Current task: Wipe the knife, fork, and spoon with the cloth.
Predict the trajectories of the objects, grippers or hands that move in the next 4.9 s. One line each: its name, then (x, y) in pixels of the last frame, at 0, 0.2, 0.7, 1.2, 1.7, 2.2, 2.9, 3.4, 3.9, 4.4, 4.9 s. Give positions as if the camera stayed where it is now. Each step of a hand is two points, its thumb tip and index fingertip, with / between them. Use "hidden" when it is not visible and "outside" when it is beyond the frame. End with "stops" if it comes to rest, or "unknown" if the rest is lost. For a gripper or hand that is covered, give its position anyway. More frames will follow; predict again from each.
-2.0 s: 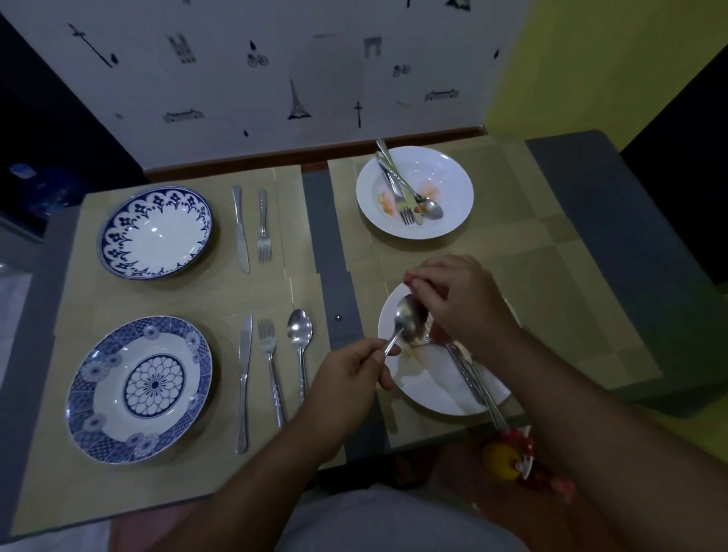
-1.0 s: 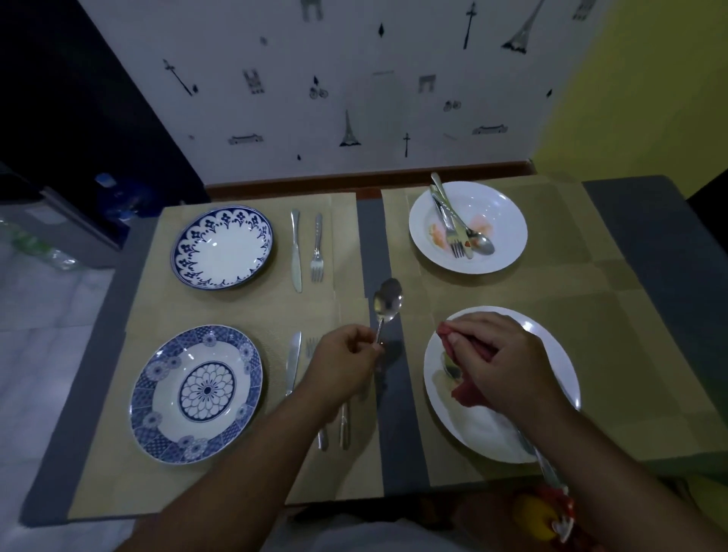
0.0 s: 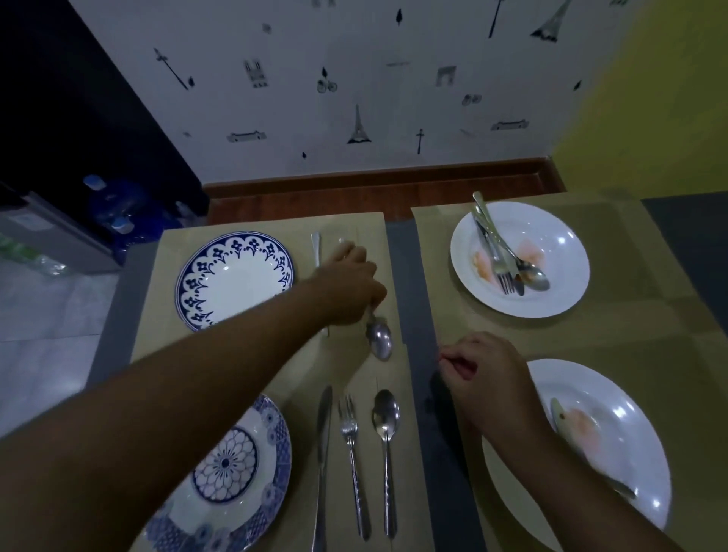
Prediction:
red cloth: (461, 369) (459, 381) (450, 373) (454, 383) (529, 459) (635, 530) (716, 520) (706, 522) (659, 546) (650, 455) (651, 430)
metal spoon: (374, 319) (374, 297) (370, 276) stops
metal table knife: (569, 432) (569, 432) (569, 432) (569, 432) (569, 432) (569, 432) (544, 464) (521, 454) (539, 446) (532, 457) (521, 461)
left hand: (368, 303)/(378, 299) (368, 282)/(381, 279) (387, 319)/(381, 273) (390, 302)/(383, 262) (460, 385)/(456, 328) (532, 463)/(521, 400) (645, 517)/(595, 519) (605, 532)/(597, 549) (616, 537)/outside (588, 521)/(605, 543) (563, 522)/(583, 540)
right hand: (443, 366)/(438, 358) (439, 378)/(434, 366) (426, 368)/(423, 353) (433, 369)/(430, 355) (502, 422)/(512, 402) (610, 476)/(613, 452) (679, 474)/(661, 457) (672, 487)/(654, 466) (630, 533)/(612, 510) (624, 431)/(607, 422) (641, 402)/(623, 398)

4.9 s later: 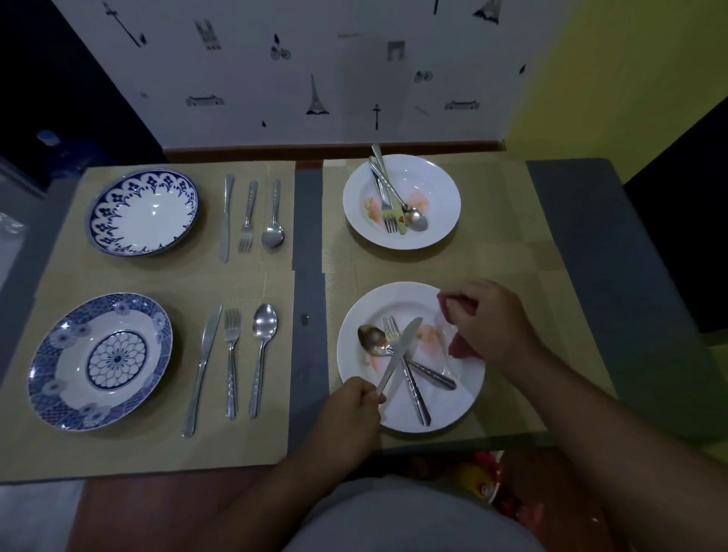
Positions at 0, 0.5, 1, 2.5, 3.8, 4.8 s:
red cloth: (457, 324) (435, 365) (412, 356) (421, 335) (567, 334) (543, 338)
metal table knife: (388, 373) (391, 366) (393, 404) (376, 401) (516, 330) (509, 325)
left hand: (373, 389)/(385, 402) (380, 377)/(395, 384) (396, 421)/(403, 409) (373, 412)/(381, 406) (526, 356)/(514, 335) (519, 373)/(493, 324)
right hand: (453, 303)/(440, 300) (413, 355)/(407, 330) (411, 357)/(396, 343) (424, 335)/(410, 327) (558, 315)/(545, 300) (546, 349)/(524, 321)

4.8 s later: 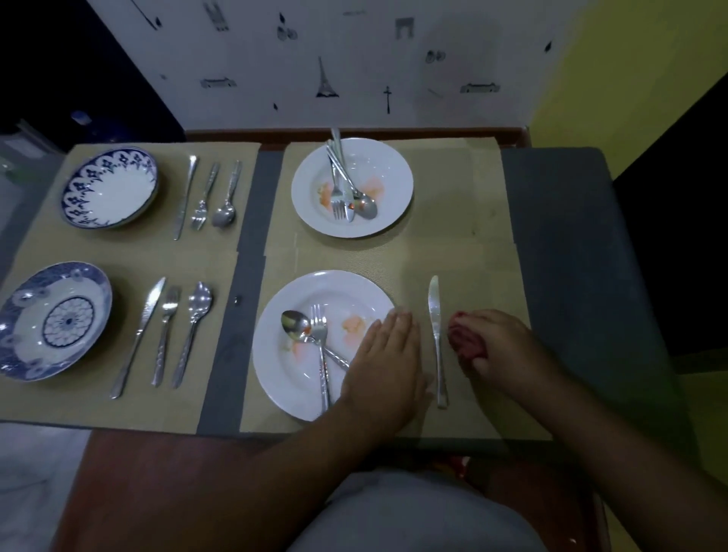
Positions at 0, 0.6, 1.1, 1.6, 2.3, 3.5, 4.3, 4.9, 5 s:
red cloth: (465, 340) (340, 350) (314, 332) (340, 313) (303, 324) (324, 326) (385, 306) (505, 344) (507, 343)
metal fork: (322, 356) (316, 347) (293, 373) (283, 342) (295, 338) (285, 326) (311, 350) (460, 332) (462, 332)
left hand: (428, 375)/(412, 321) (320, 362)/(311, 344) (294, 376)/(300, 371) (272, 352)/(288, 347) (285, 346)/(298, 335) (280, 329)/(297, 336) (319, 349)/(324, 342) (461, 326)/(464, 332) (463, 328)/(466, 334)
right hand: (467, 353)/(449, 320) (338, 376)/(325, 337) (319, 348)/(306, 334) (337, 325)/(327, 301) (302, 331)/(293, 311) (323, 338)/(309, 308) (380, 316)/(374, 285) (499, 354)/(492, 320) (501, 352)/(495, 316)

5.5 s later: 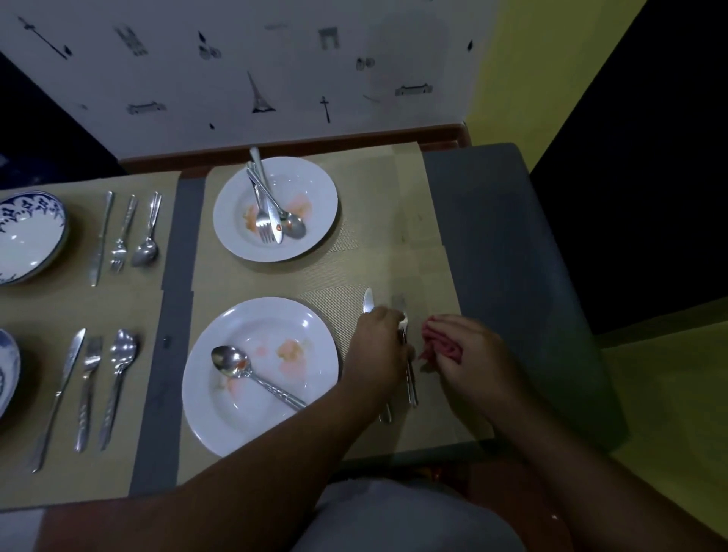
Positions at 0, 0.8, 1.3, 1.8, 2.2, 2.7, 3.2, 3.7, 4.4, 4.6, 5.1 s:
red cloth: (440, 344) (334, 351) (285, 374) (236, 406) (233, 395) (261, 359) (249, 371) (244, 374) (204, 404) (215, 390) (212, 394)
metal fork: (405, 351) (375, 346) stops
metal spoon: (255, 377) (243, 368) (247, 390) (240, 391) (221, 397) (213, 373) (222, 372) (220, 369) (221, 396) (218, 393) (211, 390)
left hand: (409, 347)/(403, 323) (294, 358)/(290, 341) (254, 396)/(255, 393) (218, 403)/(233, 395) (203, 403)/(214, 401) (188, 389)/(207, 381) (199, 379)/(219, 373) (205, 383)/(221, 382) (217, 411)/(222, 403) (215, 412)/(216, 406) (209, 405)/(213, 399)
right hand: (439, 353)/(427, 319) (330, 357)/(315, 328) (284, 385)/(264, 357) (237, 415)/(218, 391) (229, 398)/(220, 386) (253, 368)/(244, 344) (242, 380)/(231, 344) (236, 383)/(225, 349) (215, 405)/(192, 392) (226, 390)/(201, 376) (220, 393)/(195, 380)

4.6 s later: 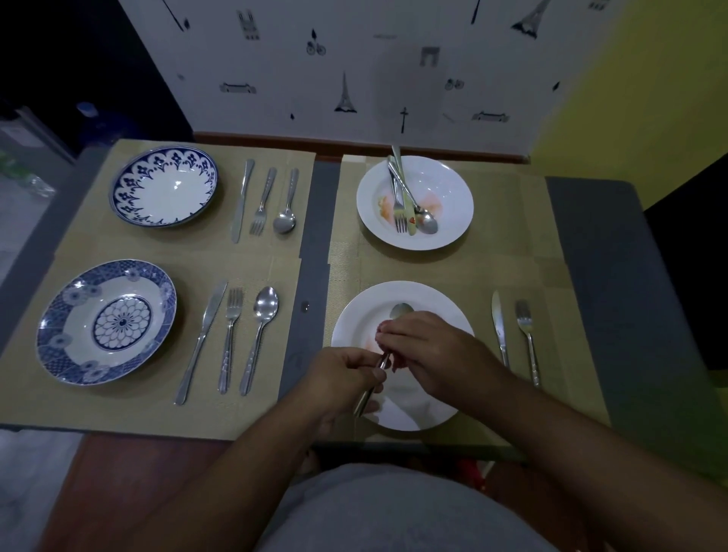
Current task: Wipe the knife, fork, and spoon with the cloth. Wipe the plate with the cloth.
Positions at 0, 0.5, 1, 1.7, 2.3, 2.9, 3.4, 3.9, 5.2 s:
red cloth: (394, 355) (390, 358) (453, 313) (565, 359) (617, 364) (507, 361) (396, 336) (368, 343) (363, 337)
metal spoon: (383, 360) (378, 355) (386, 330) (547, 340) (559, 350) (555, 344) stops
white plate: (404, 355) (404, 355) (404, 355) (404, 355) (404, 355) (404, 355) (405, 355) (418, 352) (416, 339)
left hand: (384, 375)/(390, 370) (380, 368)/(388, 363) (380, 349)/(387, 345) (531, 356)/(546, 351) (565, 358)/(560, 365) (466, 354)/(461, 327) (347, 330)/(348, 329) (343, 326)/(359, 321) (337, 300)/(354, 291)
right hand: (403, 357)/(384, 340) (396, 359)/(376, 343) (456, 304)/(440, 300) (570, 352)/(554, 326) (619, 359)/(605, 334) (504, 370)/(490, 345) (393, 341)/(382, 326) (362, 357)/(360, 323) (362, 350)/(348, 333)

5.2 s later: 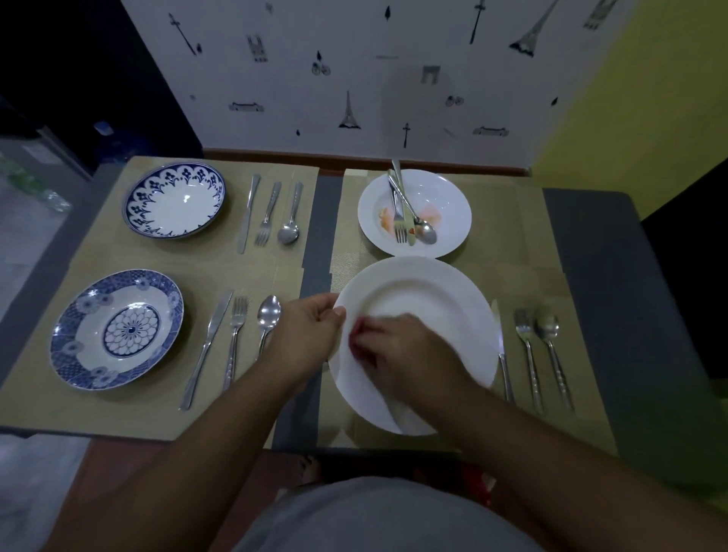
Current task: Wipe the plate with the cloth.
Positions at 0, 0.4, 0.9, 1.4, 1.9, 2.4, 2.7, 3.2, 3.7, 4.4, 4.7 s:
red cloth: (362, 343) (361, 356) (374, 286) (375, 366) (426, 327) (397, 368) (383, 364) (406, 290) (456, 344) (464, 350) (464, 317)
white plate: (414, 345) (409, 320) (410, 326) (401, 330) (398, 310) (393, 327) (396, 326) (405, 328) (399, 337) (409, 350) (415, 348)
left hand: (337, 306)/(353, 298) (328, 289)/(344, 284) (327, 291)/(343, 285) (333, 296)/(346, 291) (329, 282)/(344, 274) (329, 287)/(339, 281) (321, 288)/(332, 285) (329, 294)/(340, 289) (327, 311)/(338, 306) (340, 319)/(345, 318) (360, 290)/(361, 289)
right hand: (360, 355)/(348, 339) (366, 377)/(351, 365) (386, 301)/(371, 290) (378, 376)/(362, 363) (432, 337)/(422, 325) (403, 380)/(388, 368) (387, 381)/(372, 365) (418, 306)/(400, 296) (459, 357)/(445, 328) (463, 357)/(452, 330) (460, 324)/(448, 302)

